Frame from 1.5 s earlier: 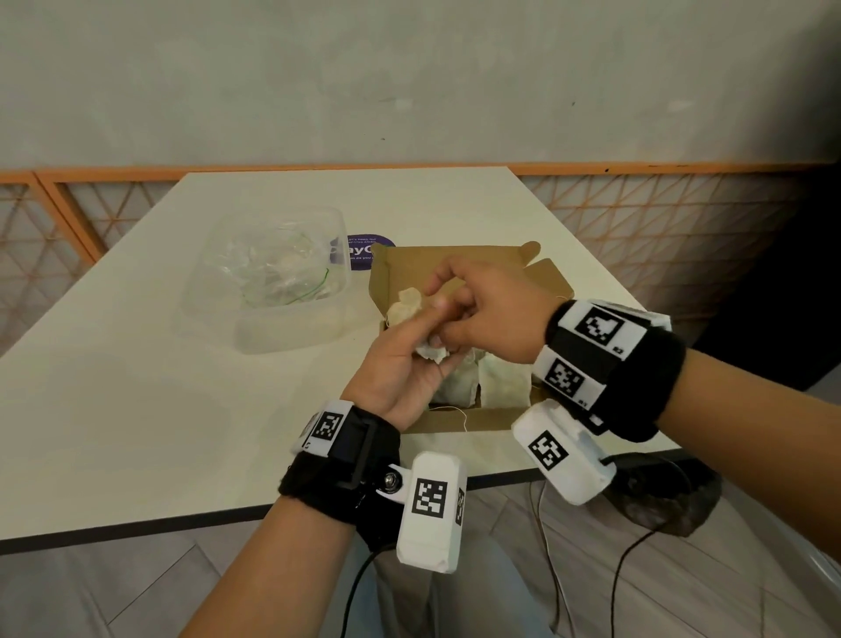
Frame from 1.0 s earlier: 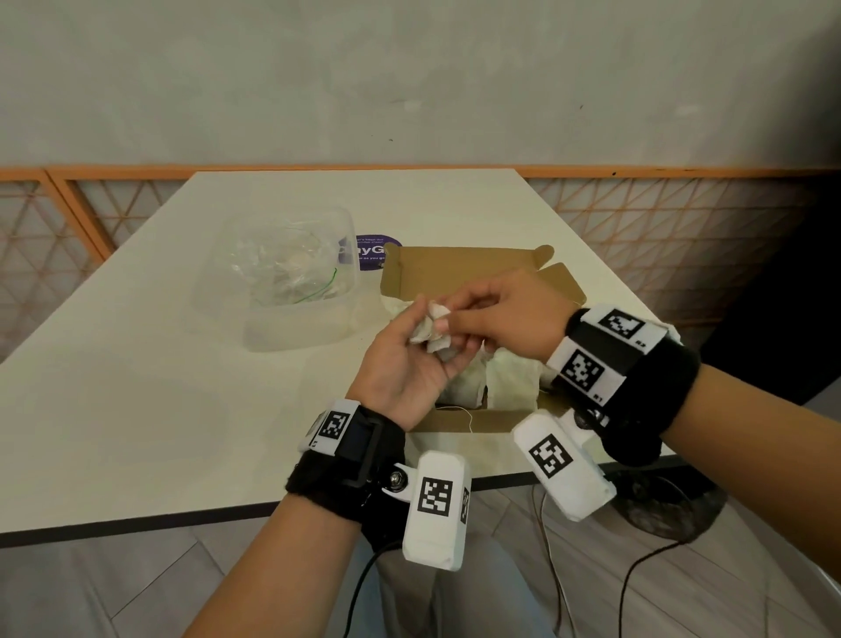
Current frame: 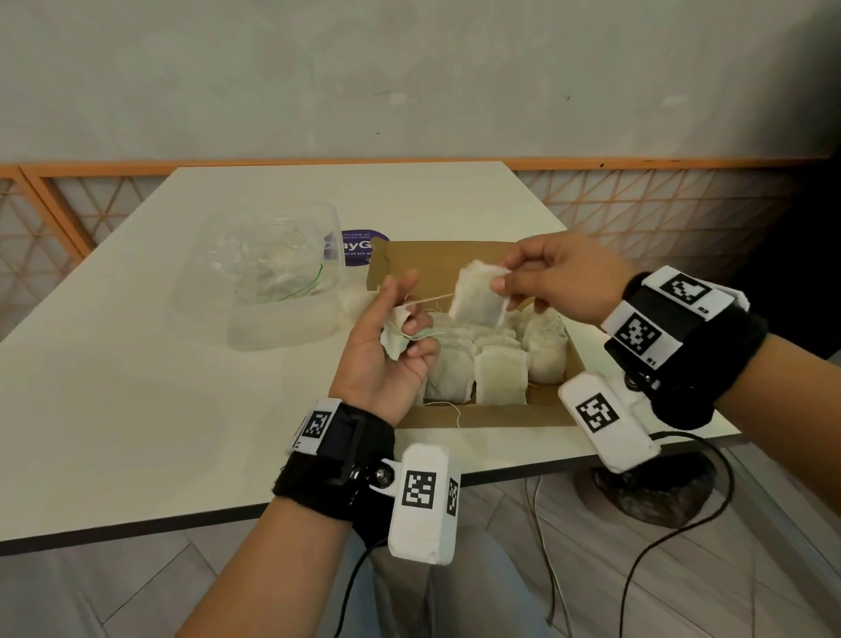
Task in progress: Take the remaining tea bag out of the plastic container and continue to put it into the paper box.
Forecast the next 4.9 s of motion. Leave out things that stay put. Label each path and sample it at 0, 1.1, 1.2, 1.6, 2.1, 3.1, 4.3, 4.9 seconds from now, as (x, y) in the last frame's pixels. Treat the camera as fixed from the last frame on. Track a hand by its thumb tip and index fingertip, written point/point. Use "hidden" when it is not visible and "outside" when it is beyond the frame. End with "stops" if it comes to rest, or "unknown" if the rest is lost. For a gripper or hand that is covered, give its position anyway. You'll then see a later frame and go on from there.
white tea bag: (478, 295) (420, 316) (424, 318) (453, 288) (476, 366) (450, 390) (450, 390) hidden
white tea bag: hidden hidden hidden hidden (413, 312) (417, 313) (472, 307) hidden
white tea bag: (396, 334) (392, 325) (397, 328) (432, 332) (392, 331) (391, 329) hidden hidden
left hand: (396, 283)/(421, 277) (393, 293)/(433, 288) (399, 297)/(437, 297) (435, 301)/(443, 294) (398, 292)/(420, 282) (396, 296)/(429, 285) (434, 296)/(437, 291) (406, 287)/(423, 287)
right hand: (491, 284)/(497, 279) (401, 346)/(433, 315) (410, 344)/(436, 321) (463, 273)/(461, 279) (476, 347)/(471, 346) (450, 282)/(450, 273) (465, 298)/(473, 296) (493, 316)/(495, 302)

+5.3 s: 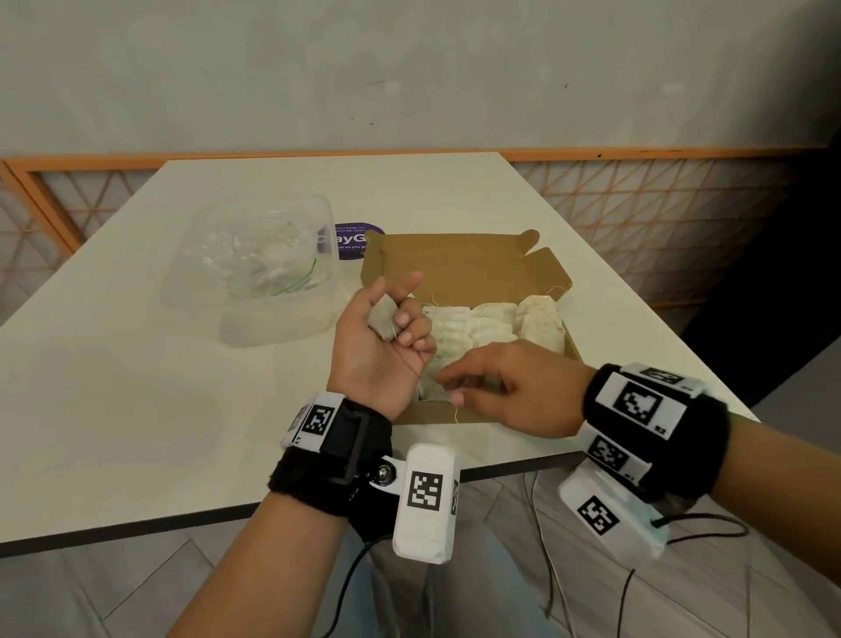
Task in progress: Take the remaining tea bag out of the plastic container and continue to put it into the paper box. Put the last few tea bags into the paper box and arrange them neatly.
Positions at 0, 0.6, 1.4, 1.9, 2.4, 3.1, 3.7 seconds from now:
clear plastic bag: (260, 254) (260, 254) (260, 254) (260, 254) (260, 254) (244, 217) (206, 155)
white tea bag: (384, 317) (470, 266) (550, 369) (541, 364) stops
left hand: (391, 281)/(426, 278) (487, 271)/(498, 260) (407, 302)/(417, 270) (232, 160)/(241, 158) (232, 228)/(228, 239) (242, 200)/(243, 211) (207, 105)/(211, 115)
right hand: (449, 392)/(431, 374) (480, 287)/(486, 282) (536, 355)/(535, 345) (421, 260)/(426, 253) (253, 237)/(273, 240) (250, 205)/(241, 196) (255, 191)/(256, 190)

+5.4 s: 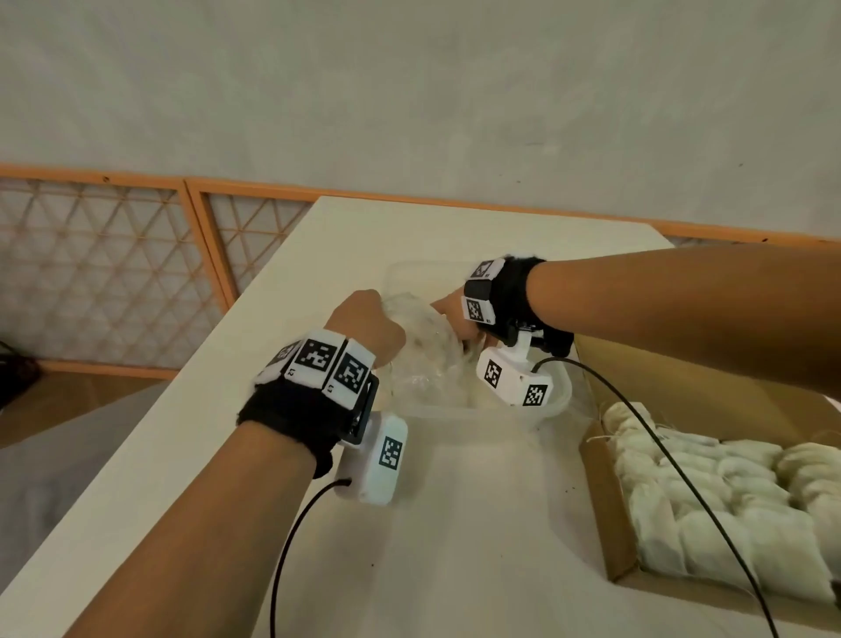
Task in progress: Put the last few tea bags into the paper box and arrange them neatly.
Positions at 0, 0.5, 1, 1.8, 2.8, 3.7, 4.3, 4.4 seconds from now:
clear plastic bag: (420, 345) (425, 343) (429, 340) (436, 335) stops
bunch of white tea bags: hidden (465, 296) (702, 340) (742, 474) (681, 444) (711, 455) (709, 469) (698, 464)
left hand: (389, 329)/(384, 319) (396, 336)/(373, 314) (630, 204)/(602, 229) (726, 414)/(768, 431) (724, 424)/(659, 374) (666, 409)/(699, 412) (766, 437)/(746, 427) (758, 440)/(727, 416)
right hand: (458, 345)/(430, 329) (453, 310)/(445, 307) (665, 360)/(663, 343) (772, 501)/(771, 458) outside (738, 487)/(753, 425) (773, 393)/(763, 390) (751, 415)/(745, 413)

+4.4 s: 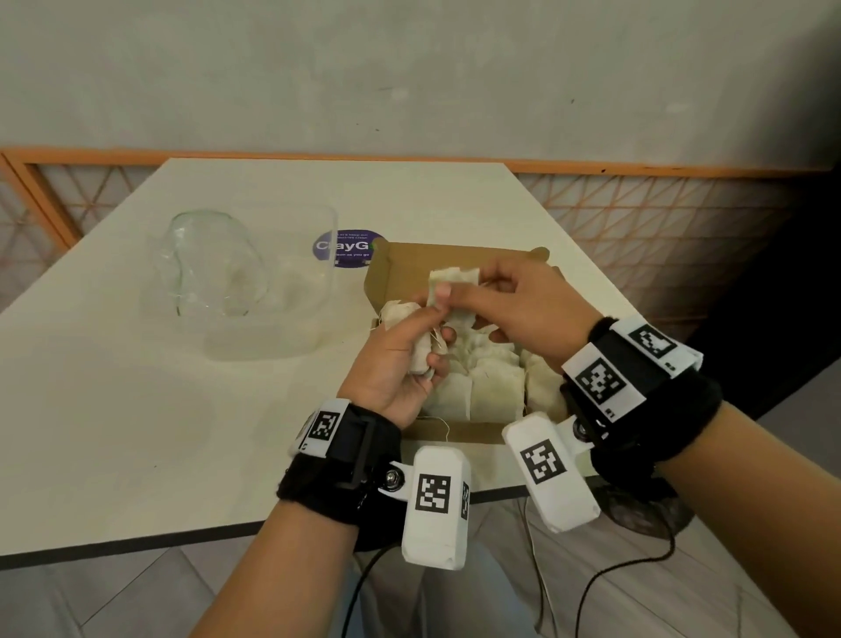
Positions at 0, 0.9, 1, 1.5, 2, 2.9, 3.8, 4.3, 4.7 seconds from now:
bunch of white tea bags: (415, 333) (436, 339) (438, 339) (441, 340) (398, 339) (362, 335) (374, 332) (414, 318) (437, 317)
white tea bag: (453, 295) (479, 335) (479, 335) (487, 305) (462, 345) (431, 396) (427, 395) hidden hidden
white tea bag: hidden hidden hidden hidden hidden hidden (369, 331) (447, 329) (505, 306)
left hand: (448, 305)/(440, 293) (476, 322)/(467, 304) (476, 322)/(470, 308) (475, 315)/(462, 313) (438, 324)/(435, 315) (375, 292)/(376, 297) (359, 284)/(394, 293) (413, 283)/(461, 286) (419, 287)/(453, 284)
right hand: (436, 285)/(455, 289) (497, 301)/(495, 292) (492, 297)/(490, 291) (492, 311)/(492, 302) (475, 323)/(485, 321) (442, 379)/(447, 376) (422, 377)/(429, 398) (443, 318)/(452, 312) (518, 296)/(513, 296)

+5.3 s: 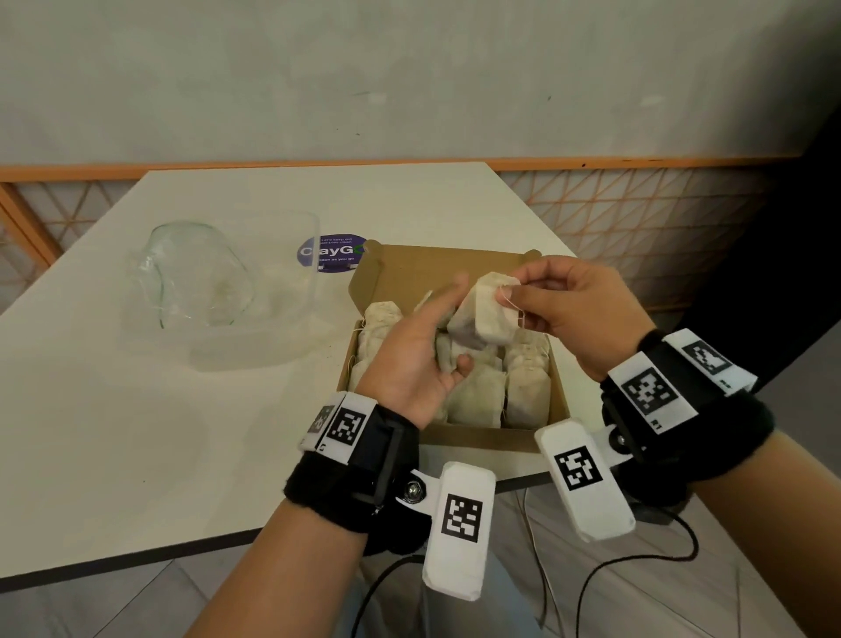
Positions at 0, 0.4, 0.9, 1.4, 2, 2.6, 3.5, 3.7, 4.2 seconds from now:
bunch of white tea bags: (453, 332) (444, 313) (426, 335) (462, 328) (451, 340) (416, 299) (397, 296) (416, 313) (483, 330)
white tea bag: (494, 309) (510, 299) (518, 340) (525, 350) (528, 357) (529, 389) hidden hidden (536, 394)
white tea bag: hidden (484, 304) (443, 344) (462, 398) (460, 398) (455, 357) (486, 384) stops
left hand: (469, 286)/(476, 301) (480, 295)/(470, 294) (441, 294)/(445, 307) (519, 337)/(509, 330) (485, 357)/(468, 364) (471, 304)/(469, 317) (445, 293)/(449, 301) (438, 301)/(452, 309) (496, 300)/(517, 327)
right hand: (496, 292)/(505, 286) (511, 289)/(517, 287) (526, 337)/(527, 334) (531, 347)/(531, 338) (534, 342)/(534, 341) (533, 369)/(533, 365) (496, 380)/(500, 376) (486, 391)/(485, 381) (480, 321)/(485, 317)

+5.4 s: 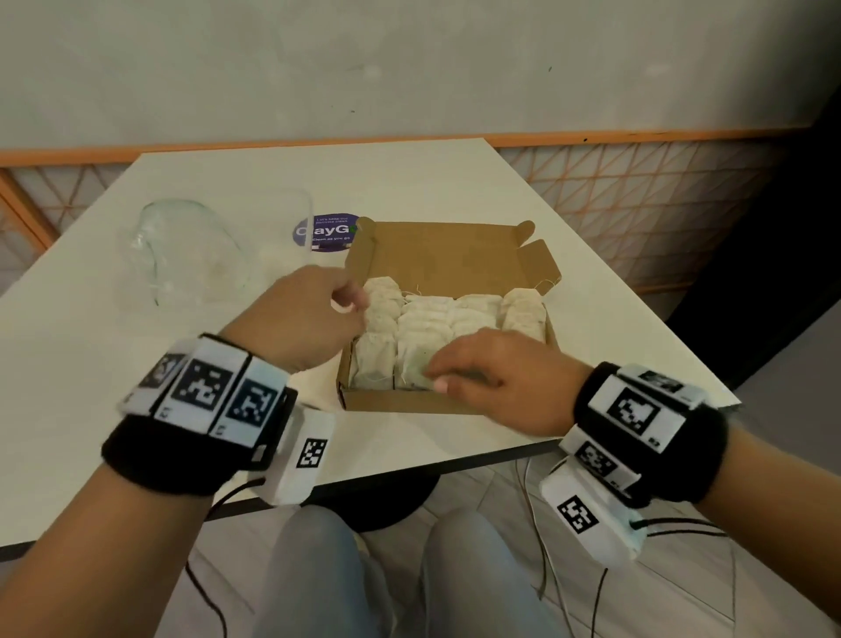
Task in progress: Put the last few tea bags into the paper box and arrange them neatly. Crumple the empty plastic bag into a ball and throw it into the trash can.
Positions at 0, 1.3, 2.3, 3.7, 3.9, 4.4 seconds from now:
clear plastic container: (221, 264) (221, 264) (221, 264) (240, 306) (228, 305) (268, 328)
left hand: (370, 310)/(372, 308) (365, 331)/(382, 321) (386, 297)/(400, 313) (165, 257)/(85, 220) (139, 257)/(130, 251) (211, 225)/(224, 206)
right hand: (433, 380)/(421, 376) (544, 284)/(512, 258) (533, 317)/(524, 312) (366, 258)/(376, 247) (274, 254)/(292, 213) (264, 220)/(274, 110)

